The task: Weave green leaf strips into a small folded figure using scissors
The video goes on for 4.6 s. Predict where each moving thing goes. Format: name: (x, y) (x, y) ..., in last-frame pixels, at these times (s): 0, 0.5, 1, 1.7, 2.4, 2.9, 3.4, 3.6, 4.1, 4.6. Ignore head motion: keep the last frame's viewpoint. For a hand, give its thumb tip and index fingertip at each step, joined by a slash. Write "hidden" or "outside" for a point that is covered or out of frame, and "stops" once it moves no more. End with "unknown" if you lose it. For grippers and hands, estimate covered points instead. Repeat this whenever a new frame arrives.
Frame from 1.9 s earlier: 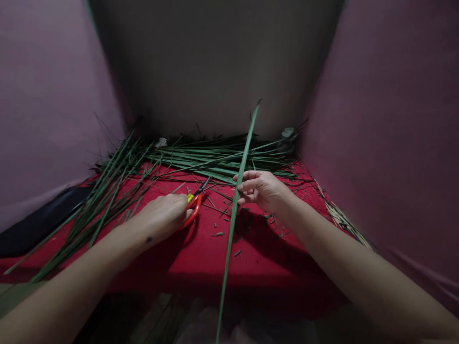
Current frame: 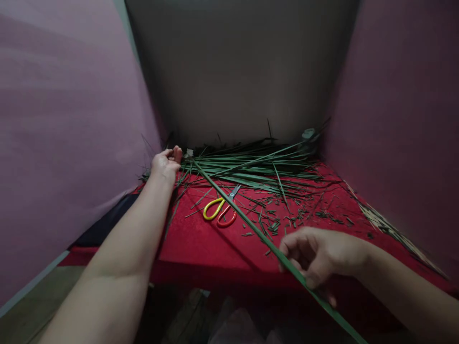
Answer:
long green leaf strip: (276, 251) (312, 248) (354, 243) (264, 195) (262, 200) (264, 200) (265, 204) (265, 204) (265, 205) (262, 207)

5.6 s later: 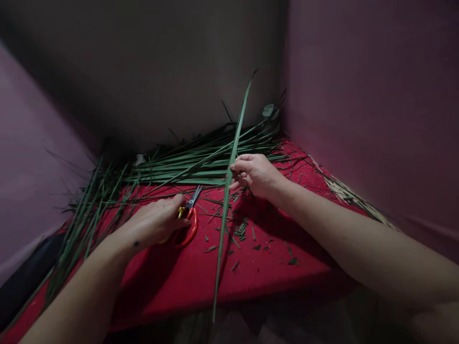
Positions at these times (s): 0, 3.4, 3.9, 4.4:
scissors with yellow and red handles: (187, 216) hidden hidden (172, 215)
long green leaf strip: (229, 179) (218, 180) (219, 180) (227, 175)
right hand: (230, 169)/(236, 168) (215, 191)/(217, 187) (216, 190)/(218, 185) (238, 155)/(241, 154)

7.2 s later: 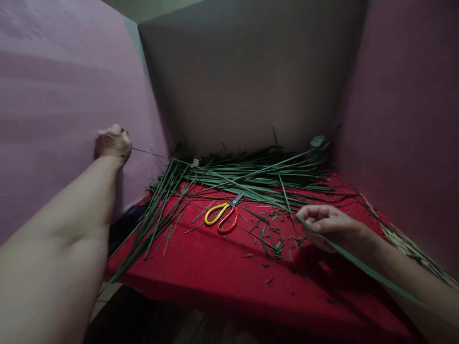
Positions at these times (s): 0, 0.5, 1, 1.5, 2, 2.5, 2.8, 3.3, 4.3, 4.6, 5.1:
scissors with yellow and red handles: (224, 214) (224, 214) (224, 214) (224, 214) (224, 214) (224, 214) (224, 214) (224, 214) (224, 214) (224, 214) (234, 211)
long green leaf strip: (344, 253) (304, 207) (274, 209) (280, 206) (276, 212) (276, 210) (275, 209) (274, 208) (277, 199) (271, 200) (277, 193)
thin leaf sliver: (172, 160) (154, 165) hidden hidden hidden hidden hidden hidden hidden hidden hidden
left hand: (132, 135)/(129, 139) (156, 131)/(158, 133) (205, 176)/(211, 171) (282, 212)/(289, 216) (280, 213)/(279, 224) (271, 198)/(271, 210) (272, 201)/(268, 213) (268, 203)/(262, 208) (276, 213)/(271, 217) (272, 208)/(267, 213) (231, 212)/(228, 208)
right hand: (312, 229)/(301, 220) (294, 194)/(291, 186) (273, 188)/(271, 181) (282, 187)/(281, 180) (272, 201)/(269, 192) (272, 201)/(269, 193) (271, 202)/(268, 193) (271, 202)/(269, 195) (279, 189)/(282, 182) (271, 204)/(270, 198) (277, 198)/(274, 187)

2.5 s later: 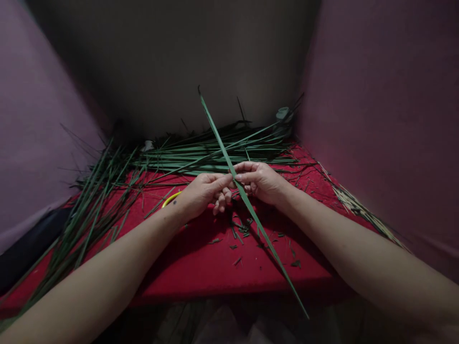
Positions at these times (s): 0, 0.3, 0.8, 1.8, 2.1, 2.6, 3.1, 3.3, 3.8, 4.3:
scissors with yellow and red handles: (173, 199) (173, 199) (173, 199) (173, 199) (173, 199) (194, 198) (202, 195) (206, 194) (216, 198) (216, 200)
long green leaf strip: (240, 189) (239, 188) (239, 188) (241, 177) (234, 179) (241, 170) (242, 163) (242, 164) (246, 155) (244, 160)
left hand: (233, 177)/(235, 190) (235, 181)/(232, 194) (231, 184)/(225, 190) (240, 192)/(236, 198) (236, 187)/(231, 194) (192, 199)/(189, 195) unknown
right hand: (235, 180)/(232, 172) (235, 181)/(231, 172) (234, 182)/(233, 174) (243, 166)/(245, 158) (234, 184)/(233, 177) (240, 176)/(237, 164) (241, 171)/(240, 160) (240, 171)/(244, 164) (242, 169)/(243, 161) (242, 169)/(246, 159)

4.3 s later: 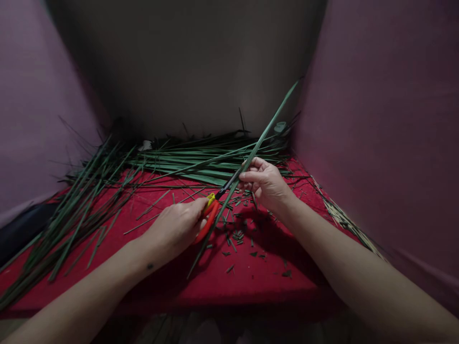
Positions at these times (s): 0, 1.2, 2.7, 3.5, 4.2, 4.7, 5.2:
scissors with yellow and red handles: (213, 205) (213, 209) (197, 197) (168, 204) stops
long green leaf strip: (244, 169) (248, 165) (241, 173) (236, 175) (230, 183) (232, 184) (235, 179)
left hand: (203, 215)/(207, 213) (205, 222)/(208, 220) (194, 210)/(191, 211) (240, 198)/(228, 209) (233, 201)/(221, 208) stops
right hand: (241, 177)/(245, 168) (240, 177)/(245, 165) (240, 178)/(241, 165) (233, 186)/(231, 169) (228, 197)/(226, 176) (225, 197)/(227, 174) (229, 192)/(232, 169)

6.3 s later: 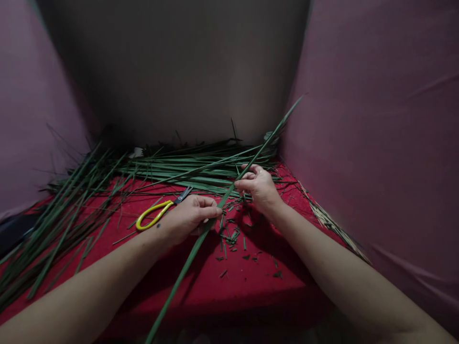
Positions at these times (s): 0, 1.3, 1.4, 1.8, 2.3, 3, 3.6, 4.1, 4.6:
long green leaf strip: (222, 202) (220, 218) (218, 220) (210, 222) (222, 202) (236, 185) (263, 159) (267, 144) (254, 160)
left hand: (227, 210)/(215, 218) (231, 218)/(217, 224) (230, 219)/(217, 225) (229, 208)/(218, 216) (226, 207)/(221, 214) (225, 209)/(219, 215) (226, 211)/(220, 217) (230, 216)/(226, 206) (227, 203)/(227, 209)
right hand: (235, 186)/(244, 170) (269, 163)/(278, 154) (272, 161)/(281, 153) (254, 162)/(252, 167) (225, 191)/(231, 196) (223, 199)/(228, 202) (231, 191)/(236, 196) (235, 194)/(236, 195) (230, 196)/(228, 191)

